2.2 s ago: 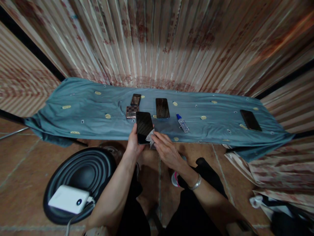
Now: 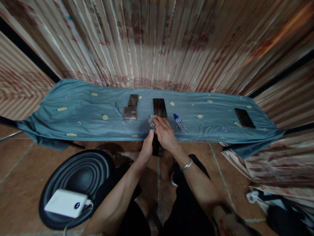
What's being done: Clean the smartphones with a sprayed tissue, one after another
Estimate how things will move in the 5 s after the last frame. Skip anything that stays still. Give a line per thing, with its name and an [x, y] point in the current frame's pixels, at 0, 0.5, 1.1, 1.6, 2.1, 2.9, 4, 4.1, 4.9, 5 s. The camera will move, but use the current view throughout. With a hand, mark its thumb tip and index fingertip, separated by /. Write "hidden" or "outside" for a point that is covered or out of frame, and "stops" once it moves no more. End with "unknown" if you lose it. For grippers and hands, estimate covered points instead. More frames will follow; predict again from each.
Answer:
black smartphone: hidden [155, 137] [150, 132] [146, 131] [142, 129] [142, 128] [148, 129] [149, 129] [154, 131] [155, 134]
crumpled white tissue: [152, 123] [156, 123] [154, 127] [151, 130] [149, 135] [147, 140] [142, 144] [143, 144] [147, 136] [149, 131]
right hand: [156, 127]/[151, 118] [158, 125]/[154, 117] [157, 129]/[154, 121] [155, 133]/[150, 125] [152, 140]/[148, 130] [152, 145]/[146, 136] [148, 147]/[140, 138] [148, 148]/[139, 139] [152, 139]/[145, 129] [154, 135]/[148, 125]

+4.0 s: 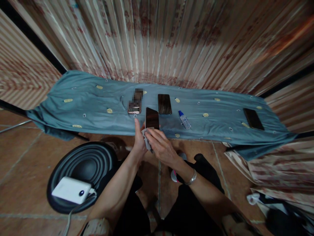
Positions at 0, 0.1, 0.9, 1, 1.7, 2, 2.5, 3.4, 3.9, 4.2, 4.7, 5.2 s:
black smartphone: [153, 124] [153, 124] [158, 126] [159, 129] [158, 132] [159, 134] [158, 131] [158, 132] [157, 131] [154, 123] [158, 128] [153, 124]
crumpled white tissue: [146, 138] [146, 138] [151, 131] [153, 126] [160, 120] [159, 119] [161, 119] [154, 124] [153, 124] [147, 132] [154, 128] [147, 137]
left hand: [137, 119]/[154, 121] [138, 120]/[154, 121] [145, 119]/[157, 123] [149, 121]/[160, 119] [149, 122]/[160, 117] [152, 123]/[160, 119] [151, 122]/[159, 117] [150, 122]/[159, 118] [148, 120]/[159, 118] [140, 118]/[154, 121] [147, 120]/[159, 119] [139, 118]/[155, 120]
right hand: [152, 142]/[144, 132] [151, 143]/[143, 134] [156, 134]/[149, 124] [158, 130]/[153, 120] [161, 124]/[160, 113] [160, 126]/[158, 114] [162, 124]/[161, 113] [159, 130]/[153, 120] [159, 132]/[153, 119] [153, 140]/[145, 128] [159, 134]/[151, 123] [153, 143]/[144, 136]

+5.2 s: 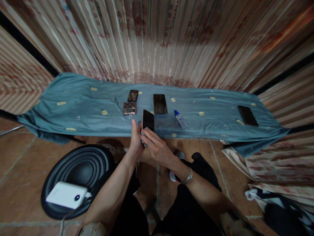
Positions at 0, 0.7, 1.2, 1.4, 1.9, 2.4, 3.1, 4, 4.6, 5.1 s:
black smartphone: [148, 125] [145, 127] [138, 121] [142, 123] [151, 127] [153, 130] [143, 126] [131, 125] [136, 123] [147, 129]
crumpled white tissue: [142, 138] [142, 139] [140, 131] [138, 129] [148, 114] [157, 118] [151, 125] [138, 135] [133, 136] [142, 126]
left hand: [133, 119]/[149, 121] [132, 121]/[148, 118] [127, 117]/[135, 110] unknown
right hand: [148, 143]/[138, 137] [147, 144]/[140, 139] [142, 138]/[136, 131] [140, 135]/[135, 126] [148, 118]/[146, 110] [157, 115]/[153, 111] [150, 123]/[148, 118] [143, 139]/[136, 133] [138, 141]/[130, 130] [146, 132]/[139, 119]

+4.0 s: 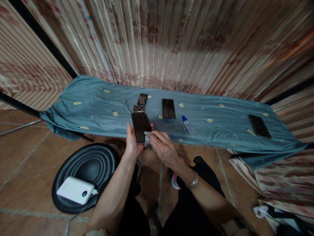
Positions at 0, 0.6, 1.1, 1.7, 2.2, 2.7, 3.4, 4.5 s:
black smartphone: [141, 128] [146, 126] [156, 133] [161, 137] [161, 133] [159, 133] [158, 136] [146, 127]
crumpled white tissue: [148, 138] [143, 139] [152, 129] [157, 121] [163, 121] [161, 122] [157, 122] [143, 141]
left hand: [129, 122]/[146, 119] [134, 125]/[150, 124] [145, 127]/[157, 122] [158, 129]/[161, 124] [157, 127]/[162, 121] [152, 123]/[161, 120] [152, 123]/[161, 119] [132, 122]/[147, 119]
right hand: [152, 142]/[146, 135] [148, 144]/[141, 132] [155, 135]/[150, 122] [161, 128]/[157, 116] [166, 126]/[163, 114] [165, 127]/[161, 115] [160, 125]/[156, 113] [147, 144]/[139, 138]

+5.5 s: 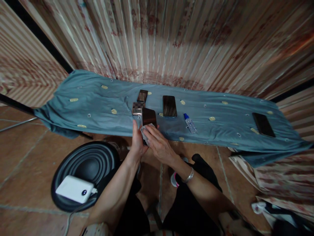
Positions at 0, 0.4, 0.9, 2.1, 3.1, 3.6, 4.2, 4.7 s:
black smartphone: [149, 123] [155, 128] [160, 135] hidden [150, 125] [154, 126] [161, 136] [160, 136]
crumpled white tissue: [144, 133] [150, 127] [159, 119] [157, 130] [146, 139] [149, 133] [160, 123] [163, 125]
left hand: [135, 119]/[152, 119] [145, 123]/[157, 119] [155, 125]/[161, 122] unknown
right hand: [149, 140]/[141, 129] [154, 133]/[147, 122] [162, 124]/[158, 112] [157, 132]/[154, 124] [151, 143]/[144, 136] [154, 138]/[147, 129] [162, 128]/[157, 118] [166, 130]/[161, 120]

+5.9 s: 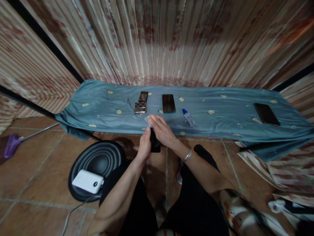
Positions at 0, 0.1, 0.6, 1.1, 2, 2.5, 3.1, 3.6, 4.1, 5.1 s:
black smartphone: [154, 137] [153, 137] [146, 134] [145, 131] [143, 126] [149, 126] [154, 134] [155, 135] [155, 134] [145, 126]
crumpled white tissue: [148, 120] [147, 118] [150, 119] [152, 130] [143, 143] [146, 139] [150, 129] [154, 125] [156, 123] [145, 139]
right hand: [153, 126]/[145, 119] [152, 123]/[144, 116] [151, 121]/[147, 113] [150, 126]/[147, 121] [147, 146]/[140, 140] [149, 141]/[141, 132] [154, 132]/[146, 122] [158, 128]/[151, 118] [159, 125]/[153, 115] [153, 145]/[143, 136]

